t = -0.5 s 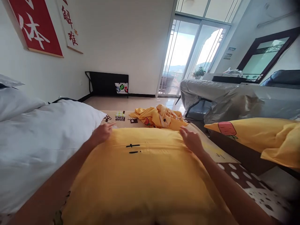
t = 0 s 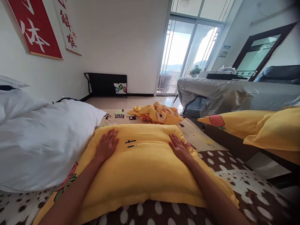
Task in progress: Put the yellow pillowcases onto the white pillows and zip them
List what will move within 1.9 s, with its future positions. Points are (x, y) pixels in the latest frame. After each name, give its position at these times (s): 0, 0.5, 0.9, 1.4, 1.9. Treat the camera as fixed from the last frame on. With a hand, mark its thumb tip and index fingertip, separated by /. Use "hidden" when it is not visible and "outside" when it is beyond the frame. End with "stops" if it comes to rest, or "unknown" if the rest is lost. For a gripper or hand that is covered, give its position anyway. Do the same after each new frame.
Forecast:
left hand: (117, 139)/(117, 131) (72, 176)/(75, 175) (74, 170)/(73, 176) (68, 192)/(74, 176) (70, 184)/(74, 177)
right hand: (170, 142)/(170, 135) (207, 166)/(204, 170) (217, 170)/(215, 175) (214, 177)/(212, 178) (213, 179)/(212, 179)

